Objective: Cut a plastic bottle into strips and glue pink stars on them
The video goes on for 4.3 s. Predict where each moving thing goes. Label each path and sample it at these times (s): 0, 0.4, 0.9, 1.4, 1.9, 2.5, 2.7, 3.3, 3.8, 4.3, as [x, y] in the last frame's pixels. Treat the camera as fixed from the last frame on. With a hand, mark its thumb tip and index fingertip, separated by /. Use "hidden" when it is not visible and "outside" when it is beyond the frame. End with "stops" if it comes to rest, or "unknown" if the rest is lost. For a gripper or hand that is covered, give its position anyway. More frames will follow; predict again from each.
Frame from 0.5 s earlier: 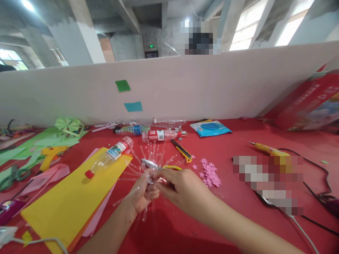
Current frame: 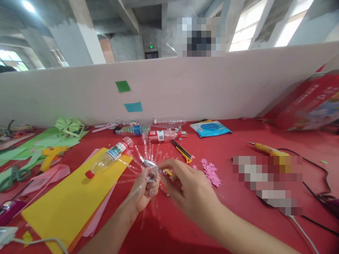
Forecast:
left hand: [154, 166]/[153, 177] [155, 166]/[152, 179] [153, 166]/[151, 177] [155, 166]/[152, 179] [153, 166]/[153, 175] [149, 162]/[150, 173] [149, 162]/[150, 171] [150, 164]/[149, 174] [156, 168]/[151, 180] [156, 166]/[151, 181]
right hand: [165, 176]/[160, 173] [164, 174]/[158, 170] [160, 175]/[155, 176] [162, 175]/[157, 177] [164, 176]/[157, 165] [171, 178]/[165, 179] [162, 183]/[156, 180] [169, 172]/[165, 175] [169, 177]/[162, 179] [160, 181]/[159, 187]

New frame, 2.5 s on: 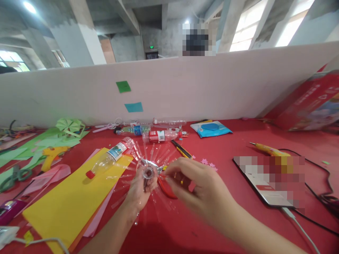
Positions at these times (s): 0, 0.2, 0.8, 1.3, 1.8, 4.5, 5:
clear plastic bottle cut into radiating strips: [148, 172] [148, 172] [148, 173] [152, 177] stops
left hand: [149, 162]/[150, 173] [149, 162]/[150, 171] [151, 165]/[150, 174] [157, 168]/[152, 181] [157, 166]/[151, 181] unknown
right hand: [172, 178]/[166, 179] [163, 183]/[157, 180] [169, 172]/[166, 175] [170, 177]/[163, 180] [161, 181]/[160, 187] [160, 180]/[154, 183] [162, 183]/[153, 170]

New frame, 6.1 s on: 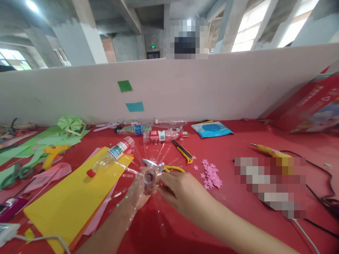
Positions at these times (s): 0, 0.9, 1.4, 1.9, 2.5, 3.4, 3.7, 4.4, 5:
clear plastic bottle cut into radiating strips: [149, 178] [154, 185] [150, 179] [151, 178] [150, 177] [151, 180] stops

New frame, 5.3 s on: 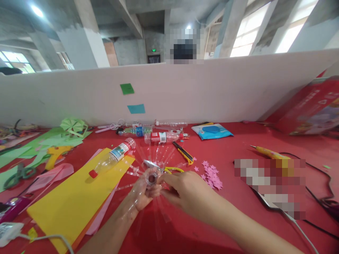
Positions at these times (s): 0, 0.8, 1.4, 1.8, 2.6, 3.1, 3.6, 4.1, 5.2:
clear plastic bottle cut into radiating strips: [151, 179] [156, 184] [153, 180] [152, 181] [153, 180] [157, 188] [154, 181] stops
left hand: [157, 168]/[155, 177] [163, 174]/[155, 185] [158, 169]/[154, 180] [158, 169]/[153, 181] [159, 169]/[155, 179] [165, 180]/[158, 187] [160, 173]/[153, 182] [158, 169]/[153, 180] [159, 169]/[153, 180]

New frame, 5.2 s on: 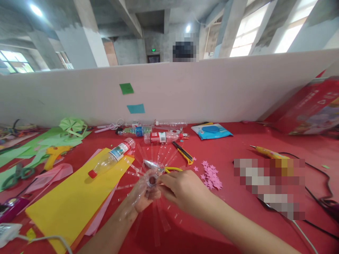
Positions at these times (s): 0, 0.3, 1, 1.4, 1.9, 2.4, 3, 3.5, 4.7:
left hand: [158, 169]/[153, 180] [162, 171]/[154, 181] [161, 171]/[154, 179] [160, 170]/[155, 179] [161, 173]/[157, 179] [160, 171]/[156, 180] [164, 177]/[159, 182] [163, 175]/[158, 182] [161, 173]/[156, 180]
right hand: [161, 186]/[161, 190] [162, 186]/[164, 190] [164, 188]/[156, 188] [163, 190]/[160, 193] [165, 192]/[163, 193] [166, 192]/[162, 191] [166, 190]/[162, 192] [167, 193]/[161, 195] [165, 193]/[159, 193]

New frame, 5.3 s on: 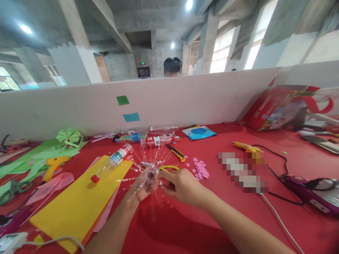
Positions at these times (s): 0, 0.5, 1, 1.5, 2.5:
clear plastic bottle cut into radiating strips: [150, 175] [149, 172] [141, 170] [145, 172] [151, 178]
yellow-handled scissors: [160, 169] [160, 169] [161, 170] [163, 163] [167, 158]
left hand: [156, 166]/[151, 175] [154, 165]/[151, 174] [144, 161]/[141, 171] [148, 162]/[147, 173] [154, 168]/[152, 174]
right hand: [166, 186]/[156, 181] [176, 163]/[171, 161] [171, 176]/[165, 170] [171, 172]/[166, 171] [168, 162]/[166, 164]

